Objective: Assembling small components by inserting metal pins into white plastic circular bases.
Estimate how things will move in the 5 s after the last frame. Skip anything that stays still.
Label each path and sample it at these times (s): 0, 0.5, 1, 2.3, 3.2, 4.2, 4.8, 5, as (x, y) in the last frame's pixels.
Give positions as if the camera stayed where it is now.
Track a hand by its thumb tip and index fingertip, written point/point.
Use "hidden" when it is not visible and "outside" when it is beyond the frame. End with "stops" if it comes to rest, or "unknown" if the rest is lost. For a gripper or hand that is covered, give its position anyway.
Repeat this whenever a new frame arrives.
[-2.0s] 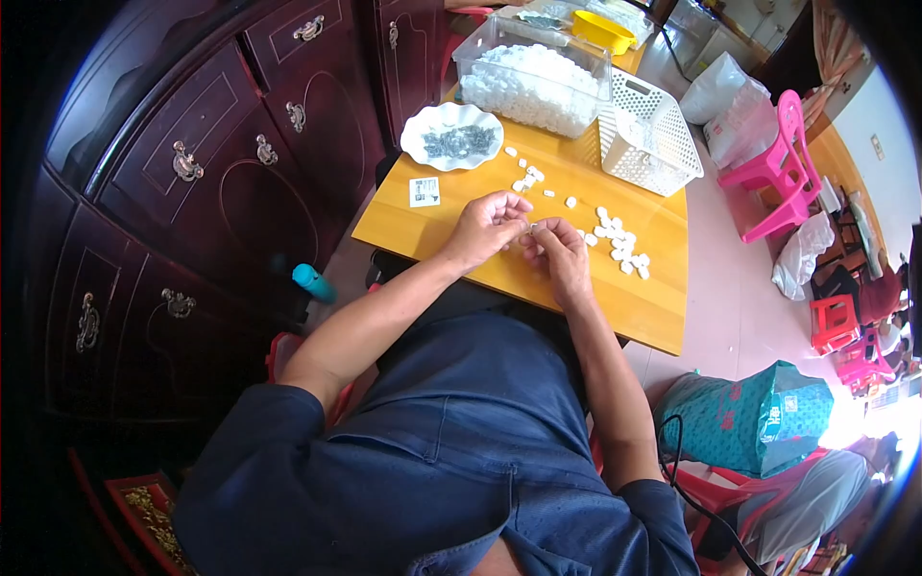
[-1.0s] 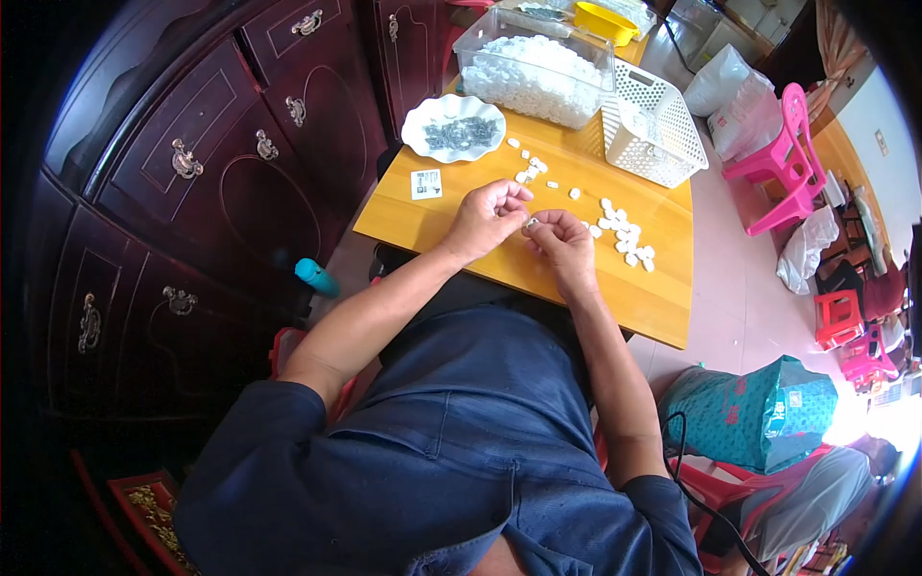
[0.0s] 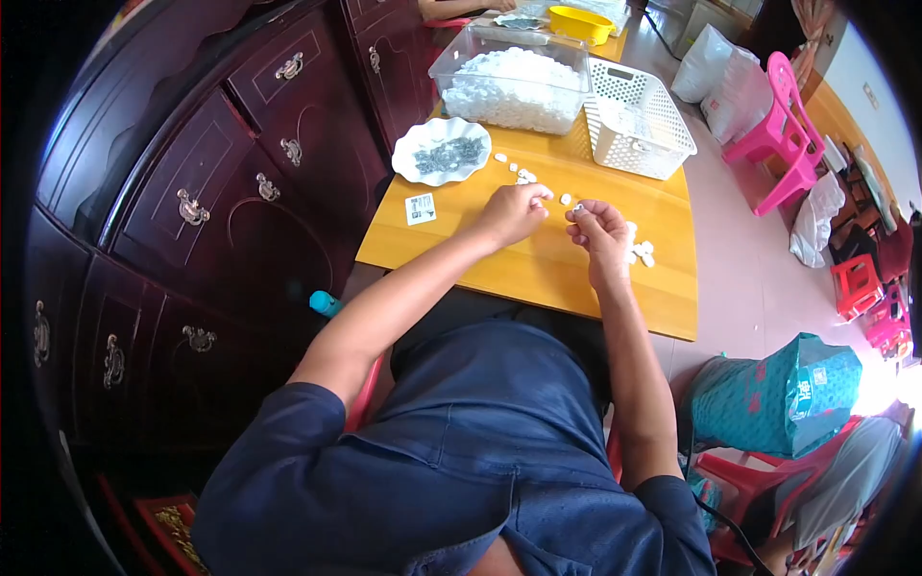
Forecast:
white round plastic base with pins: (578, 209) (584, 206) (567, 208) (572, 208) (565, 207) (518, 234) stops
white round plastic cap: (565, 199) (560, 217) (555, 239) hidden hidden (496, 219) (505, 229) (506, 230)
left hand: (546, 209)/(549, 195) (564, 205)/(562, 205) (551, 239)/(554, 236) unknown
right hand: (580, 211)/(579, 206) (588, 209)/(587, 205) (572, 212)/(572, 208) (576, 213)/(574, 209) (569, 211)/(570, 209) (523, 236)/(519, 229) stops

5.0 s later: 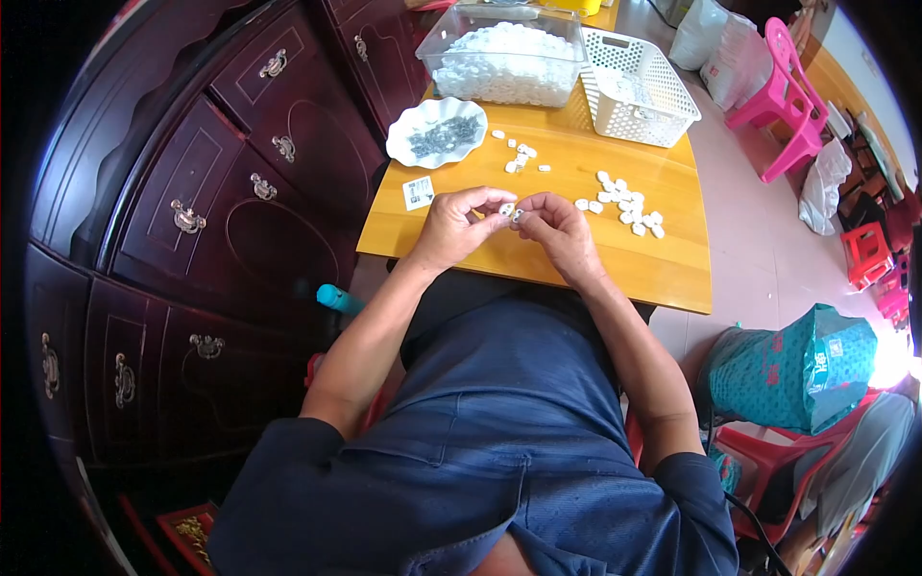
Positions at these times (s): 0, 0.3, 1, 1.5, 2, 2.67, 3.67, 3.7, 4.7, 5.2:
white round plastic base with pins: (517, 215) (516, 216) (513, 217) (511, 219) (511, 218) (513, 216) (603, 203) (603, 203) hidden hidden
white round plastic cap: (507, 209) (508, 210) (508, 213) (508, 216) (510, 215) (510, 213) (603, 203) (603, 203) hidden hidden
left hand: (505, 218)/(513, 199) (506, 219)/(513, 201) (515, 230)/(520, 202) (514, 227)/(513, 203) (517, 224)/(516, 207) (518, 223)/(519, 201) (515, 192)/(518, 178) (515, 192)/(518, 179) (506, 257)/(506, 244) (509, 234)/(506, 230)
right hand: (522, 215)/(517, 212) (522, 216)/(517, 213) (519, 214)/(513, 220) (521, 212)/(513, 221) (524, 210)/(517, 222) (525, 211)/(516, 220) (591, 195)/(596, 198) (591, 196)/(596, 197) (545, 167)/(551, 163) (553, 157)/(556, 162)

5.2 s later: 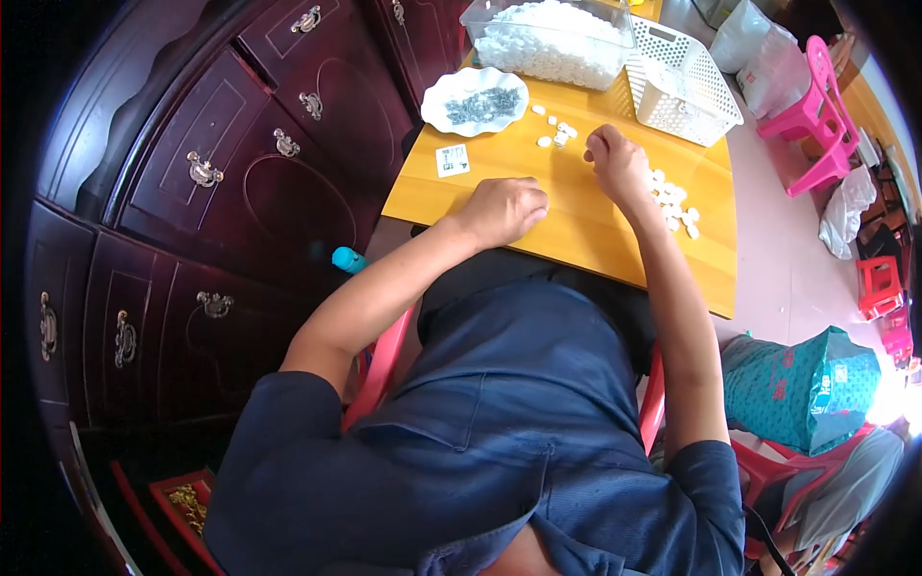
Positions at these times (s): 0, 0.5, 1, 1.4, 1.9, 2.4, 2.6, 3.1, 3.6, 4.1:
white round plastic cap: (545, 141) (545, 141) (545, 141) (545, 141) (545, 141) (541, 137) (540, 146) (537, 173) (549, 187) (550, 190)
left hand: (542, 213)/(539, 209) (541, 189)/(540, 193) (546, 191)/(546, 198) (547, 194)/(547, 200) (550, 190)/(550, 196) (546, 140)/(541, 135) (545, 137)/(538, 136) (534, 175)/(538, 167) (544, 192)/(553, 182) (544, 192)/(556, 184)
right hand: (593, 140)/(595, 146) (569, 193)/(563, 186) (563, 202)/(566, 192) stops

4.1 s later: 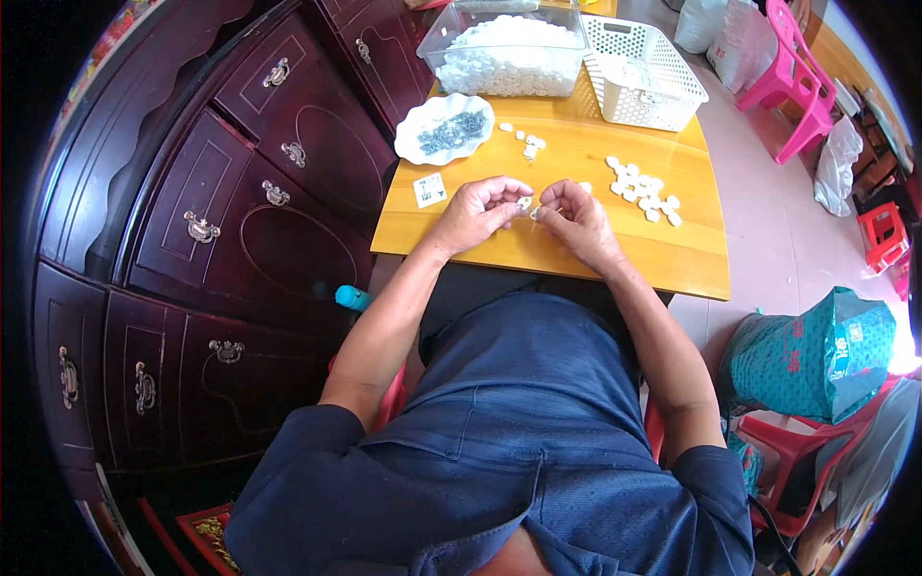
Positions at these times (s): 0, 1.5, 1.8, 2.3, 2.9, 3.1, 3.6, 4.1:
small white plastic base: (534, 215) (533, 215) (535, 213) (534, 212) (535, 209) (534, 207) (533, 200) (531, 196)
left hand: (519, 207)/(530, 197) (528, 215)/(539, 202) (537, 223)/(541, 193) (538, 221)/(534, 202) (539, 217)/(535, 205) (535, 214)/(536, 198) (535, 208)/(533, 193) (530, 203)/(525, 210)

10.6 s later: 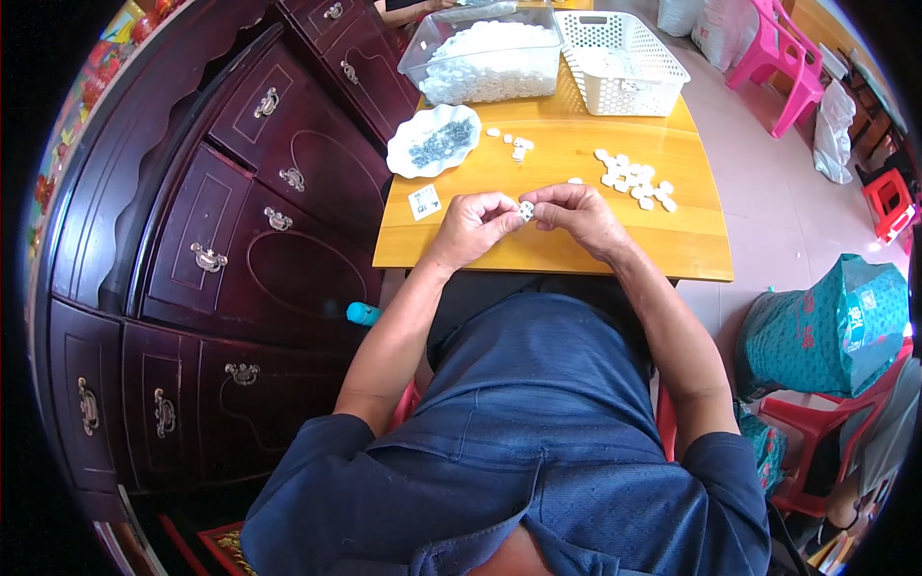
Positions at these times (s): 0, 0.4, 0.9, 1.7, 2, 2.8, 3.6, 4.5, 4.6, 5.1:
left hand: (521, 218)/(520, 219) (521, 217)/(521, 209) (523, 225)/(529, 208) (521, 221)/(526, 211) (523, 221)/(527, 212) (516, 215)/(518, 204) (518, 212)/(522, 200) (518, 164)/(522, 155) (519, 162)/(523, 154) (516, 164)/(514, 166)
right hand: (535, 211)/(523, 204) (532, 209)/(525, 203) (535, 211)/(536, 199) (531, 212)/(539, 204) (531, 212)/(542, 204) (525, 209)/(541, 207) (529, 204)/(543, 201) (608, 176)/(607, 175) (608, 176)/(608, 173) (554, 152)/(551, 148)

